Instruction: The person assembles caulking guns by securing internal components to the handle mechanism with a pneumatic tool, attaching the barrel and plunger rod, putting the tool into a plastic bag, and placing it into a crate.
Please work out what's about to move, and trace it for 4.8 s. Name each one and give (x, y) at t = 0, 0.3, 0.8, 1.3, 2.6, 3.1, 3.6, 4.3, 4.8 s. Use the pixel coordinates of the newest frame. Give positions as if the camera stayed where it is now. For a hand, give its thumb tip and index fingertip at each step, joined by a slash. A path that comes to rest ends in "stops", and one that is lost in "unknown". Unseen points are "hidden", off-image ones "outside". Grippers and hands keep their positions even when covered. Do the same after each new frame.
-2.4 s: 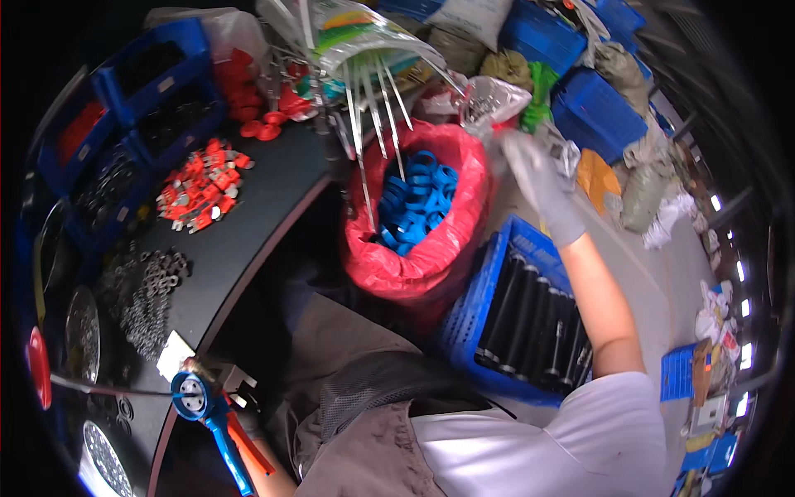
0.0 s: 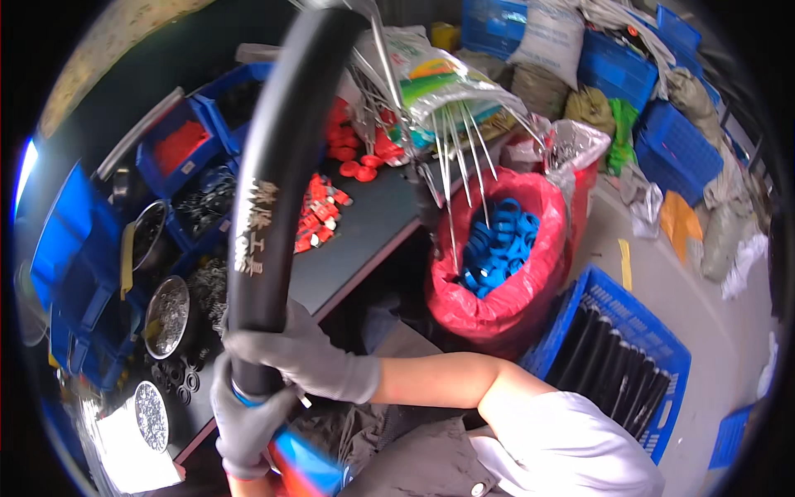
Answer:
blue and orange caulking gun handle with plunger rod: (298, 455) (253, 447) (258, 453) (262, 456) (267, 454) (218, 438) (254, 395) (317, 359) (238, 391)
black caulking gun barrel: (273, 193) (324, 323) (323, 355) (347, 356) (360, 343) (330, 342) (97, 418) (210, 443) (141, 460)
blue ring end cap: hidden hidden hidden (454, 257) (508, 242) (469, 236) hidden outside hidden
left hand: (282, 386)/(264, 357) (240, 413)/(207, 388) (251, 432)/(221, 407) (256, 427)/(226, 404) (261, 426)/(224, 392) (263, 417)/(227, 380) (183, 416)/(174, 358) (208, 428)/(217, 402) (164, 481)/(154, 454)
right hand: (242, 348)/(235, 323) (429, 265)/(428, 259) (499, 233)/(508, 231) (438, 217)/(423, 249) (486, 255)/(469, 220) (453, 209)/(448, 242) (341, 302)/(338, 325) (319, 280)/(317, 299) (240, 275)/(231, 288)

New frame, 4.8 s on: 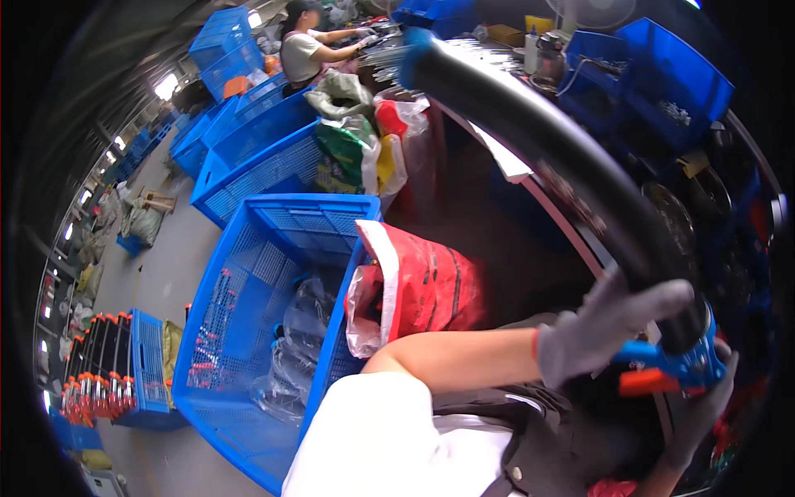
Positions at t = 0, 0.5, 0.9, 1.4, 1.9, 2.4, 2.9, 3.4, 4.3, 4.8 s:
blue and orange caulking gun handle with plunger rod: (683, 364) (536, 134) (695, 122) (561, 214) (541, 196) (520, 135) (512, 116) (565, 112) (590, 98) (567, 102)
black caulking gun barrel: (586, 174) (635, 260) (698, 297) (605, 321) (594, 302) (580, 222) (576, 193) (625, 202) (636, 227) (599, 229)
blue ring end cap: (414, 56) (672, 382) (621, 417) (634, 387) (646, 353) (655, 314) (648, 253) (681, 281) (661, 361) hidden
clear plastic bag: (499, 143) (499, 143) (499, 143) (499, 143) (496, 71) (499, 66) (517, 57) (540, 31) (633, 30) (577, 66)
left hand: (682, 289)/(683, 271) (608, 201)/(628, 194) (529, 197)/(527, 181) (498, 180)/(499, 171) (502, 162)/(496, 158) (493, 134)/(493, 135) (506, 101)/(502, 100) (506, 90)/(507, 87) (573, 138)/(577, 133) (589, 79)/(579, 77)
right hand: (723, 358)/(712, 339) (690, 345)/(683, 309) (633, 387)/(650, 356) (600, 399)/(612, 368) (604, 371)/(613, 337) (599, 285)/(612, 279) (596, 232)/(591, 234) (655, 253)/(636, 248) (631, 299)/(620, 277) (579, 329)/(631, 282)

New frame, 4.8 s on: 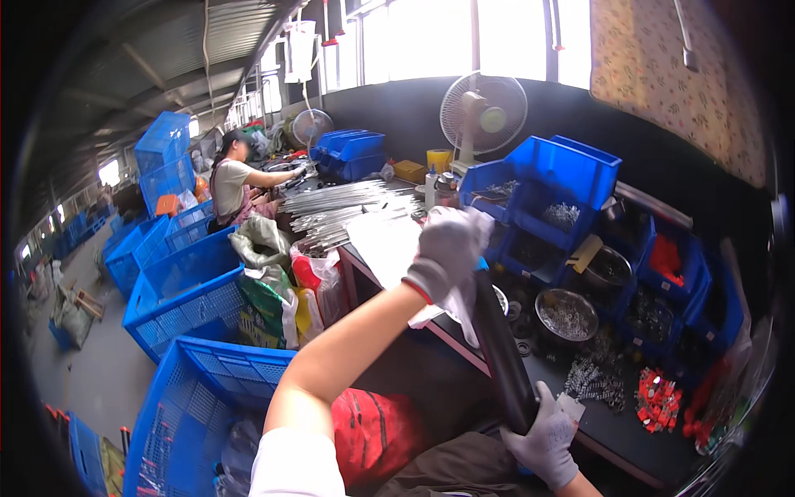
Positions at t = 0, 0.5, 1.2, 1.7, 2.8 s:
blue and orange caulking gun handle with plunger rod: (465, 256) (443, 267) (256, 494) hidden hidden
black caulking gun barrel: (501, 354) (508, 373) (209, 435) (232, 475) hidden
blue ring end cap: hidden hidden (184, 385) (212, 457) hidden
clear plastic bag: (457, 255) (478, 343) (207, 435) (235, 466) hidden
left hand: (481, 233)/(473, 232) (545, 491)/(575, 475) (240, 454)/(224, 449) (355, 447)/(358, 440) (259, 417)/(261, 397)
right hand: (505, 430)/(542, 382) (534, 423)/(542, 396) (563, 398)/(567, 380) (575, 408)/(578, 395) (551, 426)/(561, 412)

